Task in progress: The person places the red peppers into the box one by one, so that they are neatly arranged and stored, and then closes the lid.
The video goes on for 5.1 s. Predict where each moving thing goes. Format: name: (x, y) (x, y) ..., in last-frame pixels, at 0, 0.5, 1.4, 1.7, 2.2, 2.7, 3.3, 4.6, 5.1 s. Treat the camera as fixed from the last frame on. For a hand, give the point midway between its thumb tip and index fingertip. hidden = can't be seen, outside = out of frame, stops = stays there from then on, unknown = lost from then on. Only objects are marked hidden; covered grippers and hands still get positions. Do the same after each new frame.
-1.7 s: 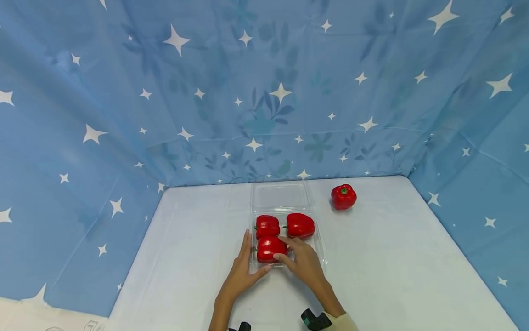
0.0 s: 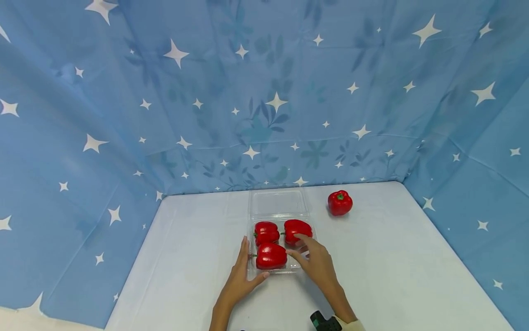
red bell pepper: (340, 203) (340, 203) (340, 203) (340, 203) (340, 203) (342, 203) (349, 207) (333, 214) (325, 223)
right hand: (295, 246) (309, 234) (340, 214) (346, 207) (347, 204) (349, 205) (358, 204) (342, 211) (332, 223)

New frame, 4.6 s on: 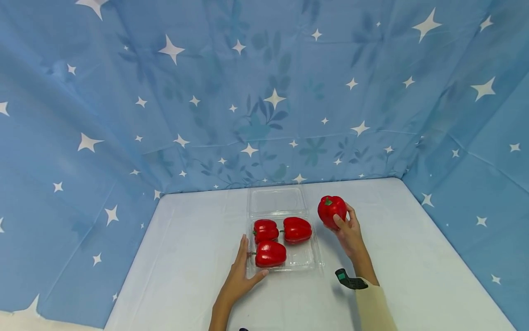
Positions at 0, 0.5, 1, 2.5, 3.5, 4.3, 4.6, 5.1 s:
red bell pepper: (332, 211) (324, 221) (315, 228) (303, 250) stops
right hand: (341, 208) (332, 220) (323, 228) (304, 250) stops

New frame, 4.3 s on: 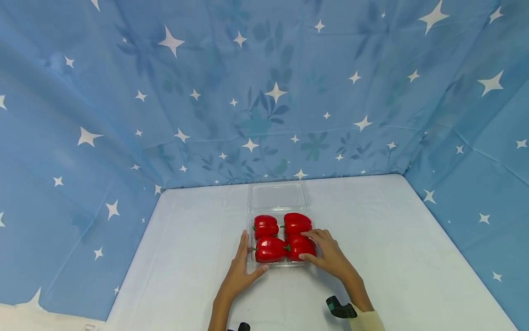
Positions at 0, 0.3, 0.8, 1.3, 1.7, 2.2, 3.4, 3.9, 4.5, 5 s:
clear plastic box lid: (278, 196) (278, 196) (278, 196) (278, 196) (278, 196) (278, 196) (278, 194) (279, 184) (278, 182) (280, 187)
right hand: (304, 248) (305, 246) (307, 244) (308, 242) (310, 234) (319, 211) (314, 198) (316, 194) (318, 187) (321, 190)

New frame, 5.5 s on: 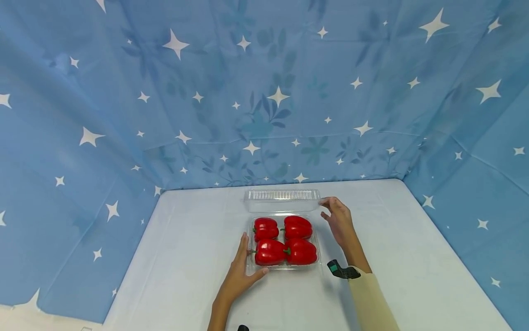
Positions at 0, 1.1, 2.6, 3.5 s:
clear plastic box lid: (282, 200) (284, 239) stops
left hand: (260, 252) (248, 251) (251, 256) (257, 246)
right hand: (329, 202) (326, 243) (327, 268) (327, 269)

